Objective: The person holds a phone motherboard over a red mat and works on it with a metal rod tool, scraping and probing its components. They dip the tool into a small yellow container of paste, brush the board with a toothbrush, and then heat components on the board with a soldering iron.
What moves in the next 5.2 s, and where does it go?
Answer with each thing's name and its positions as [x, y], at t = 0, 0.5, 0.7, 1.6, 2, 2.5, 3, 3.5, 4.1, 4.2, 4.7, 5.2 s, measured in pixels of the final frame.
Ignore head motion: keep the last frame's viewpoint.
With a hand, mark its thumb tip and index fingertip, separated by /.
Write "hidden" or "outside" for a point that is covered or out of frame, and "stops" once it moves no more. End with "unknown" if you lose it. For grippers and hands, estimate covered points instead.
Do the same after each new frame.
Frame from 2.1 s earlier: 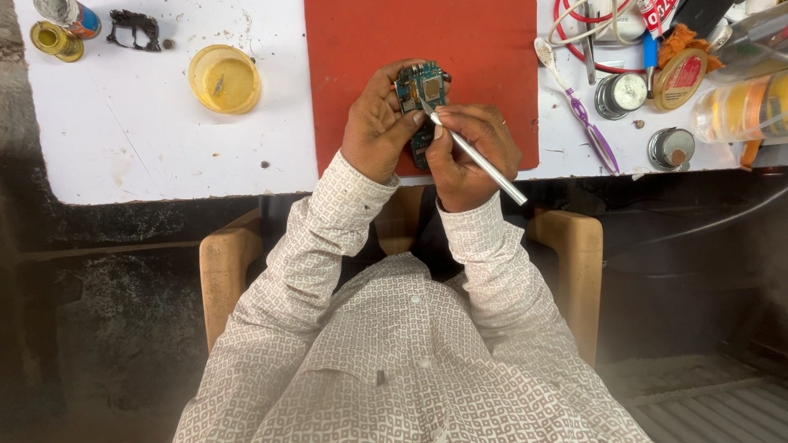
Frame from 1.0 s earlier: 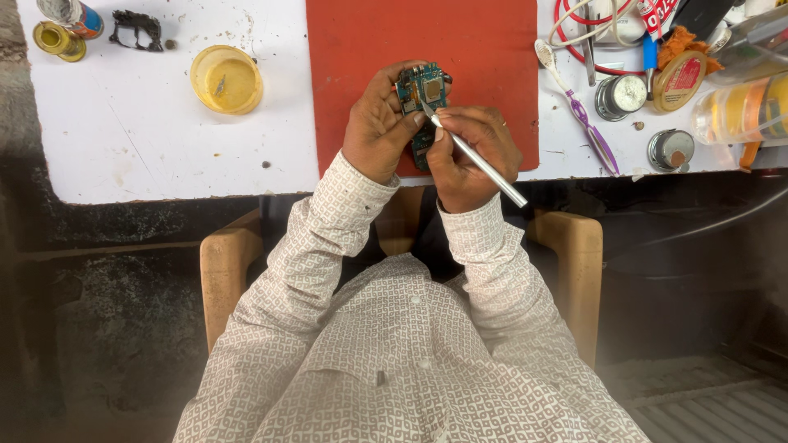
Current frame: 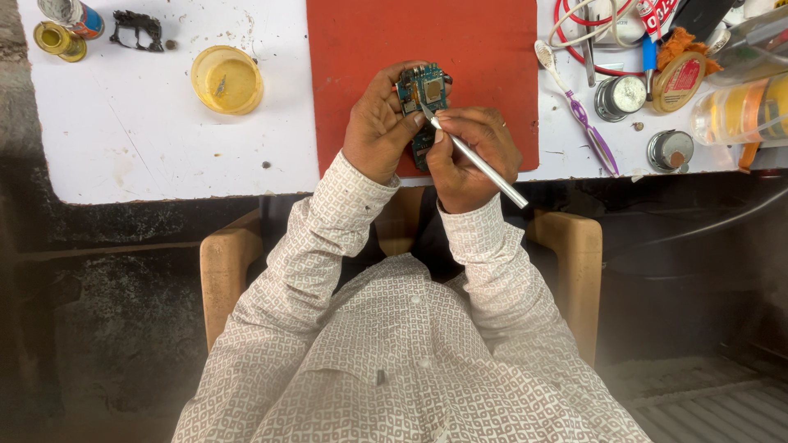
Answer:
silver metal rod tool with blade tip: [474, 154] [474, 156] [474, 155] [476, 155] [478, 154] [476, 154] [457, 166] stops
left hand: [426, 115]/[421, 66] [427, 115]/[422, 65] [426, 114]/[423, 66] [427, 113]/[421, 65] [427, 114]/[421, 66] [416, 105]/[417, 68] [410, 103]/[418, 70] stops
right hand: [440, 127]/[444, 120] [440, 129]/[443, 123] [442, 130]/[444, 122] [442, 130]/[446, 124] [445, 129]/[448, 122] [456, 132]/[460, 120] [443, 155]/[445, 139] stops

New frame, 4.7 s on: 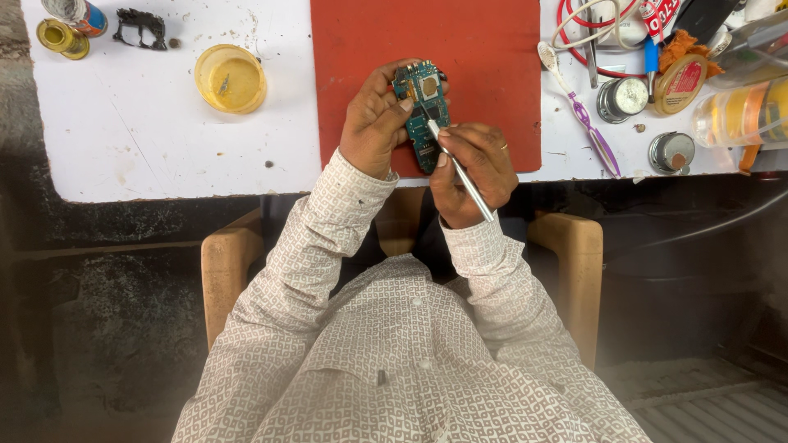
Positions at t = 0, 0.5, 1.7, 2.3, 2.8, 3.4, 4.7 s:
right hand: [441, 150]/[442, 135] [438, 149]/[438, 134] [438, 144]/[438, 127] [439, 144]/[439, 128] [437, 144]/[437, 127] [437, 140]/[440, 122] [433, 137]/[436, 118]

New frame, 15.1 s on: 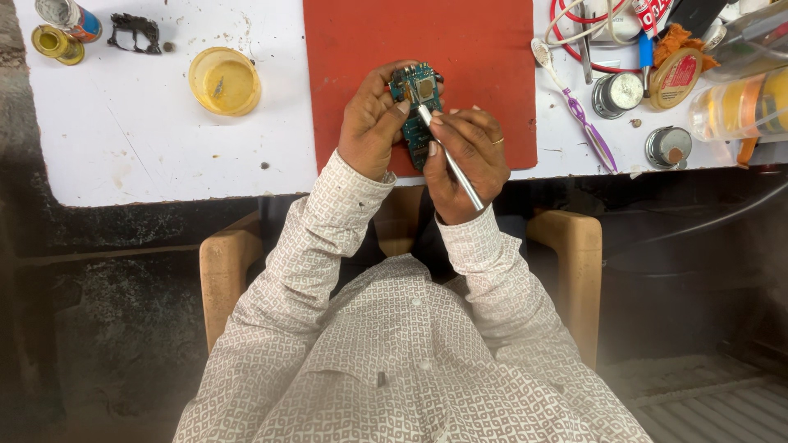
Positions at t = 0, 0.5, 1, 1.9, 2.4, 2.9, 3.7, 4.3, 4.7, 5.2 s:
silver metal rod tool with blade tip: [446, 149] [446, 151] [446, 151] [447, 150] [449, 149] [448, 150] [450, 150] [469, 146] [486, 146] [486, 145]
left hand: [405, 97]/[413, 62] [406, 100]/[412, 63] [404, 100]/[412, 63] [404, 98]/[410, 62] [403, 98]/[409, 61] [404, 97]/[410, 60] [403, 96]/[411, 61] [402, 102]/[406, 62] [415, 107]/[423, 67] [417, 108]/[426, 67]
right hand: [432, 139]/[432, 122] [432, 139]/[431, 123] [432, 141]/[432, 124] [434, 139]/[434, 123] [436, 137]/[436, 119] [434, 138]/[432, 121] [438, 139]/[436, 123] [456, 138]/[461, 121] [470, 131]/[469, 123] [473, 135]/[468, 124]

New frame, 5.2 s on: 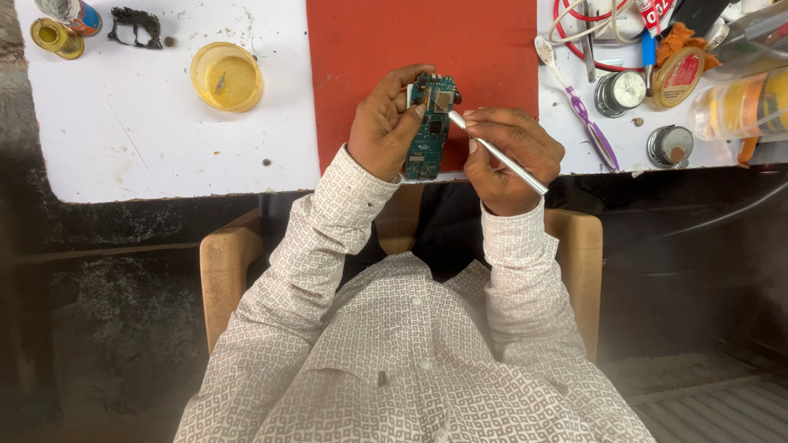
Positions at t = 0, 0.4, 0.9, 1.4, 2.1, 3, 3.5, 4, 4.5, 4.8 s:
green phone motherboard: [430, 127] [430, 127] [429, 128] [429, 128] [426, 119] [420, 112] stops
silver metal rod tool with blade tip: [489, 146] [490, 143] [491, 149] [492, 153] [486, 152] [457, 156] stops
left hand: [421, 108]/[430, 68] [421, 108]/[430, 69] [421, 109]/[430, 69] [420, 110]/[428, 72] [414, 101]/[418, 63] [404, 100]/[398, 58] stops
right hand: [476, 136]/[471, 125] [475, 132]/[471, 120] [475, 137]/[472, 127] [474, 140]/[471, 132] [471, 139]/[467, 131] [443, 145]/[446, 130] stops

